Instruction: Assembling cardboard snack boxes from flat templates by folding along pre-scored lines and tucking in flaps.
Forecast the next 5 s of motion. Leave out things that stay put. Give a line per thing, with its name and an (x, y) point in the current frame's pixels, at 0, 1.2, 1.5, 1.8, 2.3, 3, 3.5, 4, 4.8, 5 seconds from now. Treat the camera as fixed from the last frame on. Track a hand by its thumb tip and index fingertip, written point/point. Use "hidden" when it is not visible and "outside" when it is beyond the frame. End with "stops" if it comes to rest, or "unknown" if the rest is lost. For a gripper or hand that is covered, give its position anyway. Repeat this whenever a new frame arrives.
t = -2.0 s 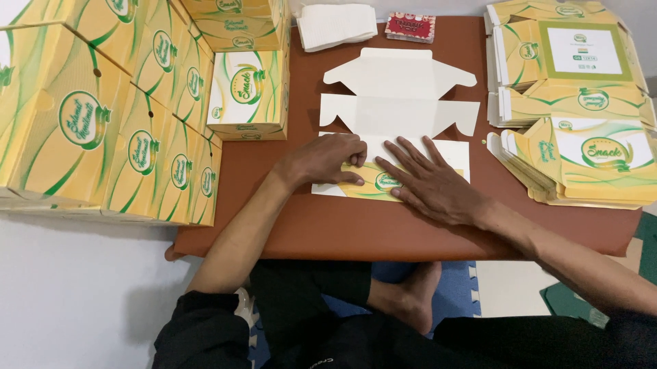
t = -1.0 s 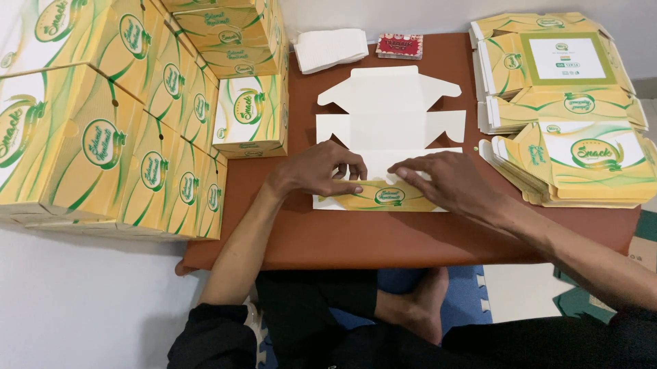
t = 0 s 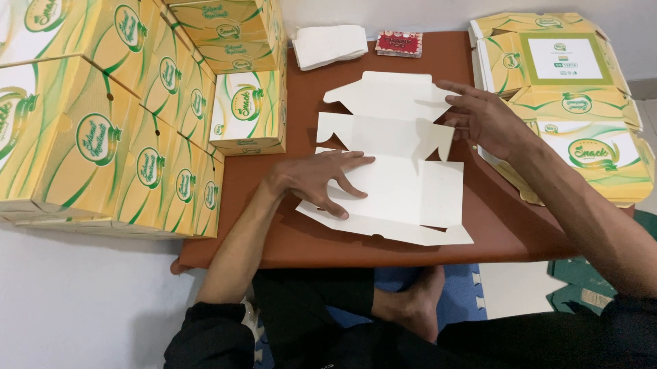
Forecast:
yellow and green cardboard snack box: (388, 156) (418, 145) (416, 124) (416, 127) (416, 127) (412, 125) stops
left hand: (346, 220)/(362, 199) (335, 153)/(353, 139) (346, 178)/(353, 172) (347, 176)/(348, 174) (358, 165)/(348, 162) (363, 166)/(354, 163) (356, 164)/(343, 163) (359, 169)/(347, 168) (373, 167)/(379, 156) (373, 168)/(382, 162)
right hand: (445, 99)/(438, 84) (419, 219)/(402, 191) (423, 168)/(412, 167) (416, 158)/(425, 160) (412, 157)/(417, 153) (412, 163)/(412, 159) (414, 160)/(412, 158) (411, 164)/(413, 164) (411, 172)/(409, 160) (443, 194)/(419, 150)

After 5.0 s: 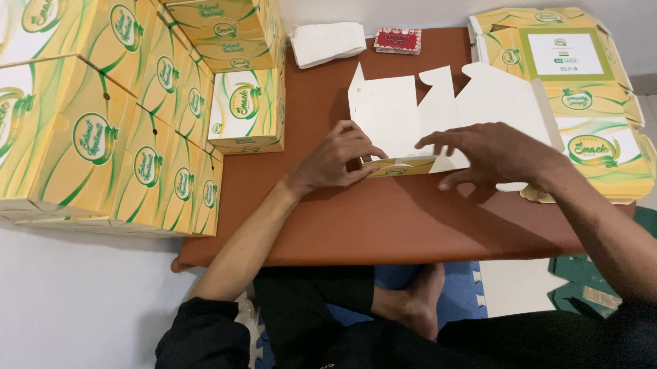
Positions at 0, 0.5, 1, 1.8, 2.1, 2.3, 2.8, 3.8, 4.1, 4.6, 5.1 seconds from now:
yellow and green cardboard snack box: (413, 123) (409, 121) (403, 121) (405, 121) (404, 122) (389, 134) (397, 172) (378, 125) (382, 125) (383, 115) (383, 111)
left hand: (375, 166)/(384, 160) (377, 166)/(382, 162) (377, 168)/(383, 161) (377, 169)/(383, 161) (379, 178)/(381, 167) (369, 168)/(368, 159) (358, 158)/(368, 142) (385, 186)/(371, 163) (383, 199)/(365, 178) (379, 163)/(380, 160) (377, 154)/(379, 155)
right hand: (446, 193)/(422, 147) (437, 161)/(432, 148) (420, 159)/(430, 158) (407, 171)/(398, 167) (400, 172)/(400, 168) (402, 177)/(410, 177) (439, 134)/(423, 135) (430, 160)/(434, 154) (428, 162)/(430, 158) (455, 149)/(463, 145) (458, 145)/(463, 144)

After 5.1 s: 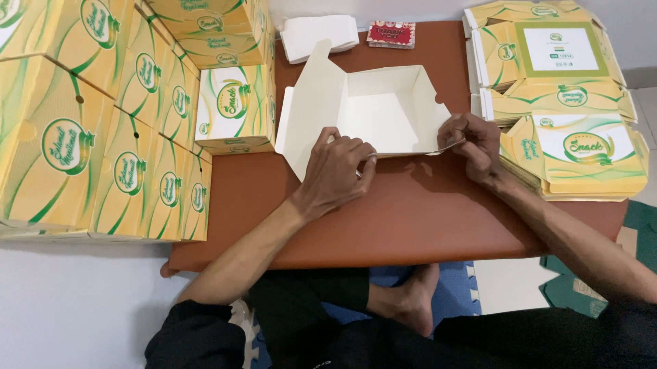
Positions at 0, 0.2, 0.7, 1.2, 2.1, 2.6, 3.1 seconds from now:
left hand: (371, 158)/(373, 158) (370, 157)/(368, 159) (375, 161)/(380, 158) (383, 178)/(383, 143) (360, 136)/(351, 138) (364, 139)/(368, 131) (372, 150)/(381, 136)
right hand: (453, 147)/(458, 146) (455, 144)/(462, 142) (426, 142)/(428, 139) (414, 145)/(413, 139) (399, 142)/(401, 130) (397, 145)/(398, 134) (396, 144)/(397, 134)

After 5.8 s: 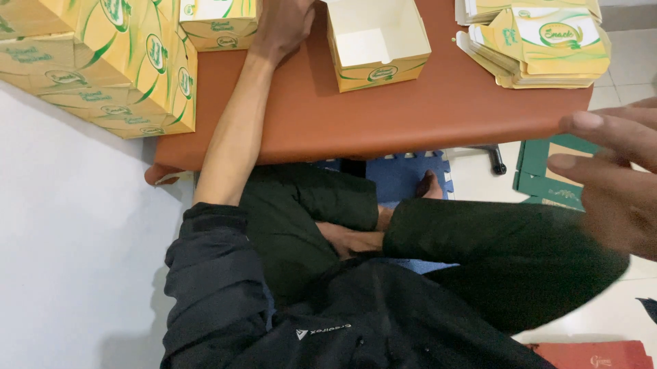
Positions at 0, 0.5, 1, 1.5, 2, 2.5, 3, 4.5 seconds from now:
right hand: (582, 166)/(560, 168) outside outside outside outside outside outside outside

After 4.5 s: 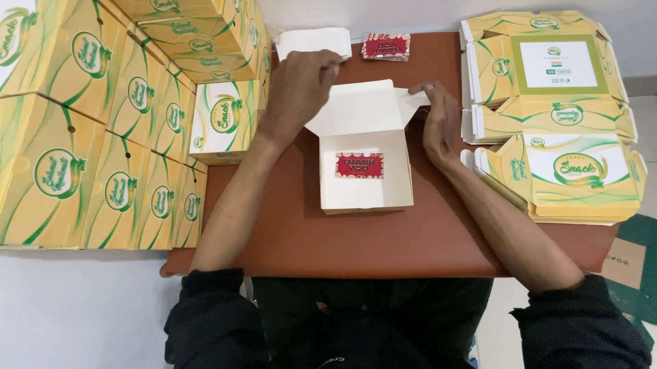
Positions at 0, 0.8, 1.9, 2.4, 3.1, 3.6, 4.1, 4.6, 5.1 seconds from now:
yellow and green cardboard snack box: (364, 156) (358, 121) (360, 129) (355, 129) (352, 128) (354, 128) (359, 132) (360, 132) (235, 125)
left hand: (331, 71)/(339, 66) (315, 103)/(311, 76) (332, 124)/(330, 94) (325, 140)/(331, 101) (346, 158)/(362, 139) (346, 174)/(363, 143) (350, 177)/(362, 119) (345, 176)/(345, 111) (274, 147)/(211, 126)
right hand: (431, 89)/(412, 98) (423, 93)/(434, 67) (409, 107)/(406, 92) (400, 147)/(390, 107) (390, 153)/(371, 130) (374, 157)/(359, 134) (379, 156)/(362, 131) (376, 142)/(367, 122) (393, 132)/(376, 108)

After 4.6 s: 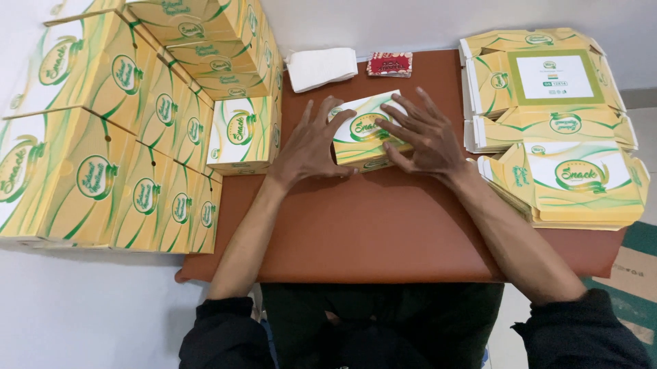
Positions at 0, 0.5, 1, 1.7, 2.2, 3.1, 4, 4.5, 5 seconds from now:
yellow and green cardboard snack box: (371, 130) (255, 123) (242, 113) (258, 116) (241, 115) stops
flat yellow snack box template: (552, 121) (552, 121) (552, 121) (552, 121) (552, 121) (552, 121) (554, 116) (519, 73) (422, 135)
left hand: (356, 176)/(356, 113) (289, 145)/(231, 125) (301, 141)/(298, 116) (332, 124)/(325, 97) (328, 128)/(325, 102) (388, 76)/(392, 73) (450, 86)/(455, 67) (451, 62)/(462, 51) (447, 165)/(451, 91)
right hand: (386, 143)/(378, 124) (402, 132)/(386, 110) (388, 134)/(377, 123) (383, 148)/(379, 135) (383, 143)/(381, 134) (415, 119)/(417, 116) (506, 85)/(518, 45) (436, 101)/(466, 64) (442, 157)/(426, 144)

